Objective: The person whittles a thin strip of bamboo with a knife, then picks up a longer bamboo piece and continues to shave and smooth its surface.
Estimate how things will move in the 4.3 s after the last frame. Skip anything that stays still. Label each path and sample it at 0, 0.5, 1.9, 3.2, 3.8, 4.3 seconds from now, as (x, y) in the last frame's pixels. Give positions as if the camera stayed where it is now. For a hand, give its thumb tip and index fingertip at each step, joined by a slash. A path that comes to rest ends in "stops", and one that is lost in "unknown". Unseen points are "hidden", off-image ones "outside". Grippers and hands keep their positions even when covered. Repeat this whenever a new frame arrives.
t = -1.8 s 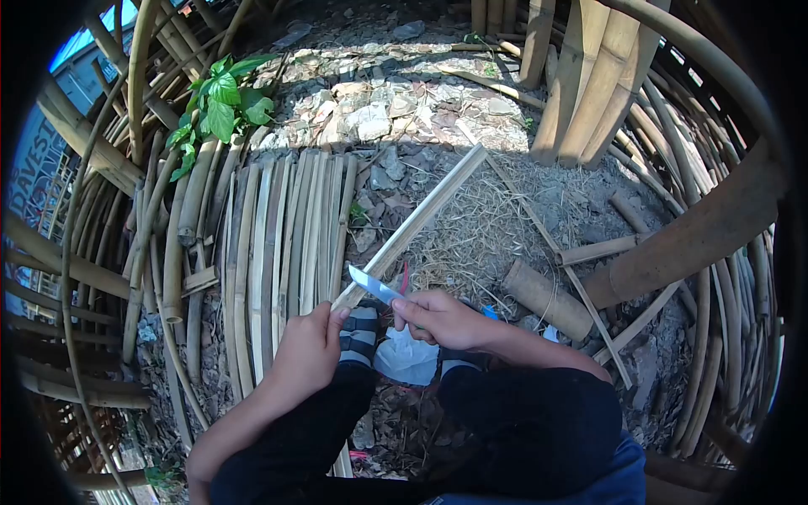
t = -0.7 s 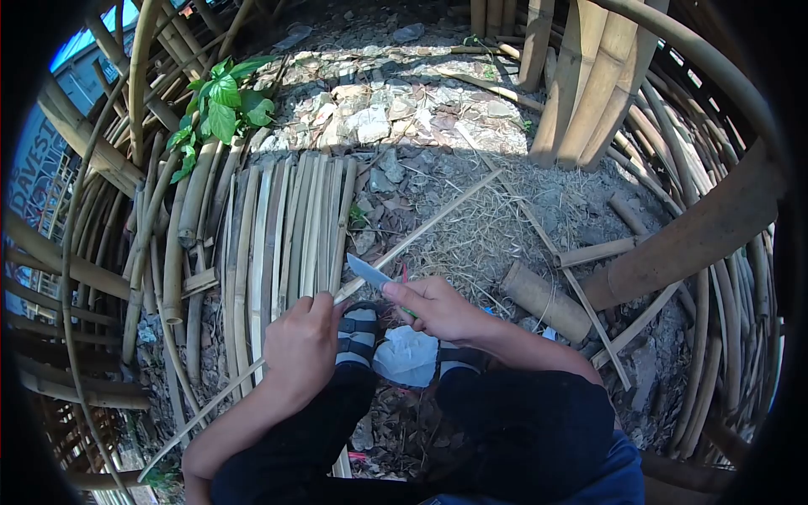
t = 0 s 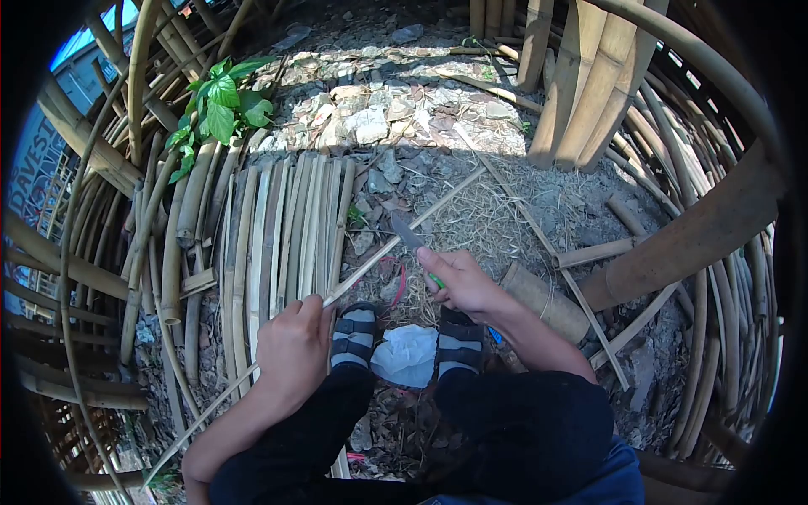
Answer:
green-handled knife: (418, 250) (384, 298) (422, 262) (483, 215) (471, 221) (482, 215)
left hand: (330, 309)/(317, 319) (345, 314)/(329, 325) (338, 314)/(319, 331) (318, 318)/(301, 334) (323, 319)/(306, 334) (327, 322)/(307, 341)
right hand: (423, 247)/(432, 287) (388, 293)/(411, 329) (425, 253)/(440, 294) (482, 212)/(490, 248) (469, 216)/(480, 255) (480, 212)/(488, 248)

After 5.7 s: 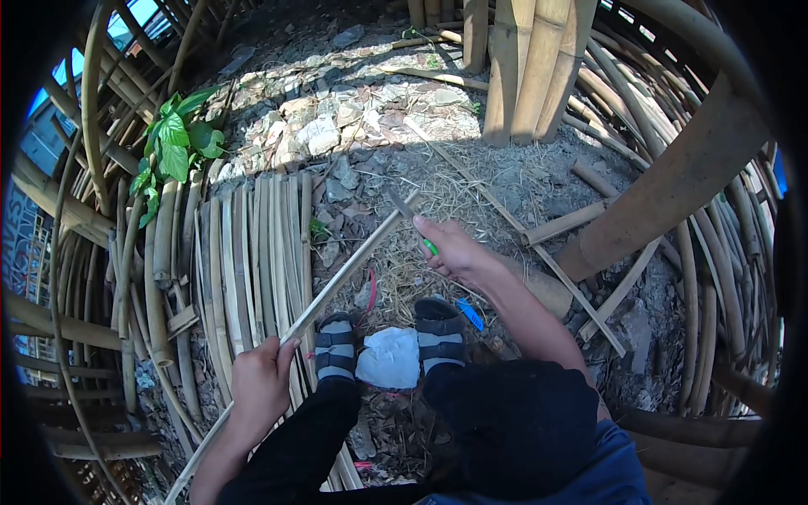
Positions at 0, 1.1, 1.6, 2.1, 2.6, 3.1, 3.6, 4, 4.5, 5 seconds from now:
long flat bamboo strip: (307, 316) (310, 320) (300, 302) (321, 295) (318, 300) (325, 304) (324, 309) (320, 308) (315, 307) (339, 290)
green-handled knife: (414, 221) (400, 241) (424, 208) (367, 262) (373, 250) (371, 271) (375, 275) (381, 259) (401, 243) (347, 308)
left hand: (292, 342)/(278, 365) (297, 343)/(281, 366) (282, 332)/(282, 360) (293, 329)/(300, 370) (292, 328)/(293, 363) (300, 331)/(300, 372) (298, 337)/(297, 377) (293, 336)/(293, 376) (284, 335)/(297, 377) (312, 332)/(325, 348)
right hand: (417, 216)/(431, 252) (412, 226)/(429, 260) (424, 216)/(423, 238) (367, 268)/(383, 288) (368, 263)/(389, 283) (367, 278)/(389, 294) (374, 277)/(395, 293) (380, 261)/(402, 276) (404, 246)/(420, 275) (345, 316)/(375, 304)

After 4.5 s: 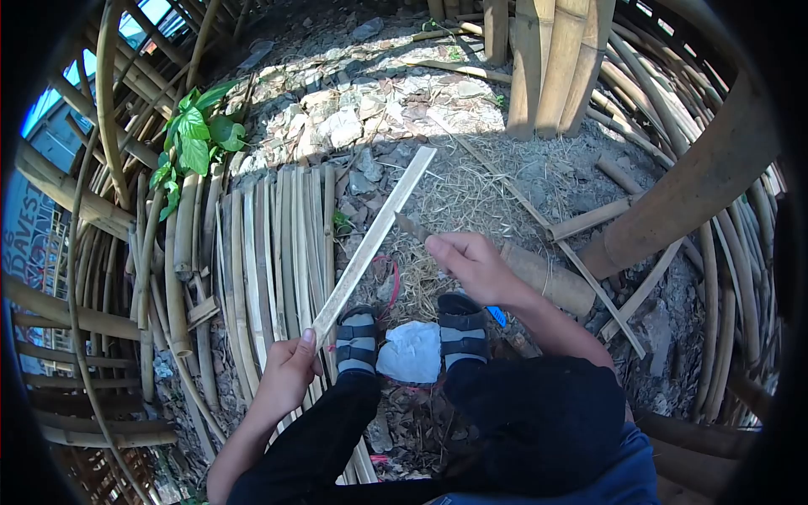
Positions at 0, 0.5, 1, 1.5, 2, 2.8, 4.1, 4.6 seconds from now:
long flat bamboo strip: (337, 300) (362, 284) (347, 286) (350, 287) (354, 291) (350, 293) (346, 294) (346, 283)
green-handled knife: (427, 237) (370, 302) (396, 245) (397, 251) (490, 164) (416, 234) (535, 226) (529, 277)
left hand: (306, 328)/(317, 371) (334, 326)/(346, 342) (330, 319)/(335, 339) (332, 324)/(329, 345) (331, 331)/(329, 352) (329, 330)/(330, 349) (328, 328)/(326, 349) (326, 324)/(322, 351)
right hand: (429, 240)/(445, 270) (368, 310)/(399, 299) (386, 263)/(422, 264) (393, 259)/(426, 257) (487, 163)/(501, 191) (415, 240)/(446, 250) (535, 222)/(536, 222) (528, 262)/(536, 261)

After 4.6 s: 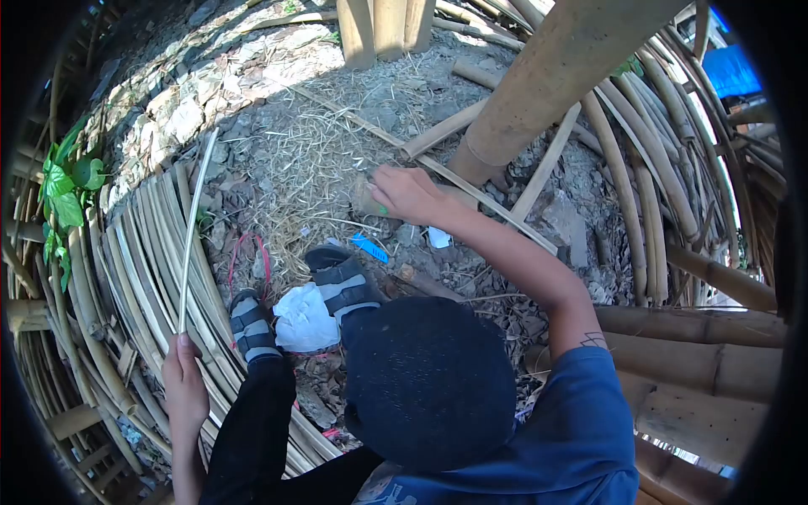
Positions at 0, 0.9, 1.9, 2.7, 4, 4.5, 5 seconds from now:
long flat bamboo strip: (184, 284) (166, 280) (153, 285) (150, 285) (183, 274) (192, 263) (189, 279)
green-handled knife: (380, 205) (435, 157) (395, 201) (428, 226) (363, 177) (189, 297) (211, 278)
left hand: (179, 333)/(193, 359) (163, 322)/(179, 344) (153, 323)/(170, 348) (150, 325)/(170, 349) (177, 317)/(192, 340) (181, 315)/(203, 332) (181, 321)/(197, 340)
right hand: (373, 189)/(382, 185) (429, 164)/(435, 172) (395, 200)/(403, 201) (441, 184)/(422, 192) (365, 170)/(352, 201) (194, 309)/(215, 312) (209, 293)/(238, 306)

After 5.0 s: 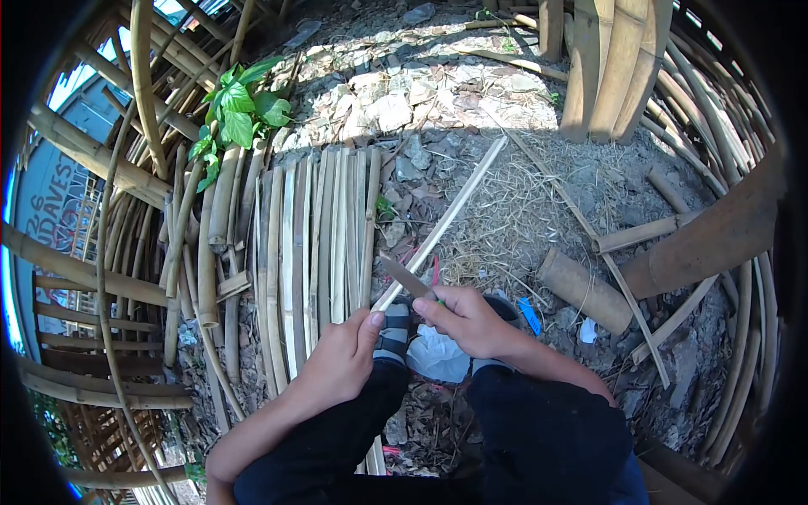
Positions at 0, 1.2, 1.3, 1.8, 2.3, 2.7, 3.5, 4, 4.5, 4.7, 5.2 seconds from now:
long flat bamboo strip: (401, 280) (406, 280) (408, 278) (407, 274) (398, 294) (400, 293) (410, 283) (401, 300) (403, 296) (407, 290) (400, 299)
green-handled knife: (420, 289) (424, 300) (427, 300) (420, 299) (432, 291) (451, 279) (434, 302) (449, 287) (411, 317) (421, 305) (461, 268)
left hand: (377, 314)/(373, 335) (381, 323)/(361, 340) (380, 323)/(362, 342) (378, 320)/(360, 341) (376, 322)/(364, 346) (374, 322)/(364, 350) (374, 323)/(367, 353) (372, 329)/(365, 360) (369, 327)/(363, 362) stops
right hand: (417, 303)/(430, 324) (426, 315)/(442, 329) (427, 313)/(446, 328) (422, 314)/(440, 328) (433, 304)/(447, 317) (450, 290)/(458, 313) (435, 313)/(454, 326) (443, 309)/(459, 323) (416, 330)/(440, 342) (425, 319)/(446, 331) (460, 277)/(476, 301)

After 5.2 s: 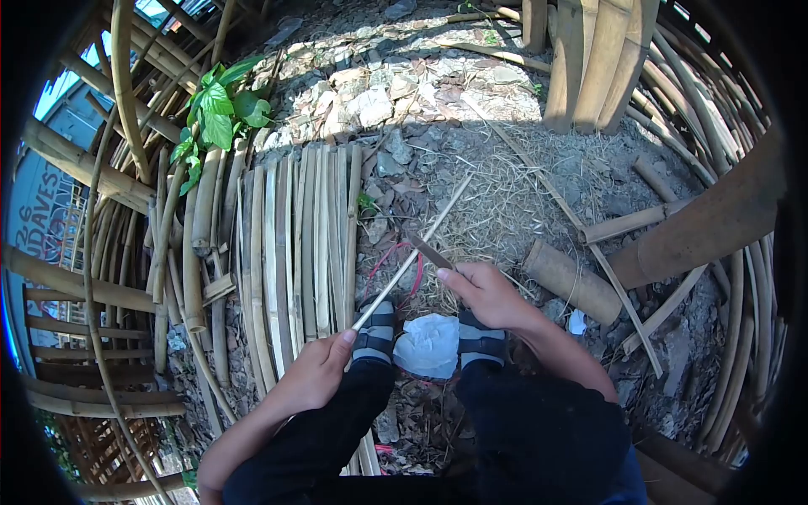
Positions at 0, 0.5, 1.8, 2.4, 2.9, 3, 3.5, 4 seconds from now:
green-handled knife: (443, 264) (455, 237) (389, 326) (389, 322) (396, 302) (399, 306) (388, 326) (393, 315)
left hand: (349, 331)/(342, 367) (346, 327)/(340, 368) (362, 329)/(349, 353) (374, 335)/(350, 348) stops
right hand: (442, 272)/(460, 297) (454, 247)/(471, 272) (398, 332)/(421, 337) (391, 326)/(394, 348) (400, 305)/(407, 333) (401, 310)/(410, 337) (391, 329)/(402, 354) (396, 319)/(405, 345)

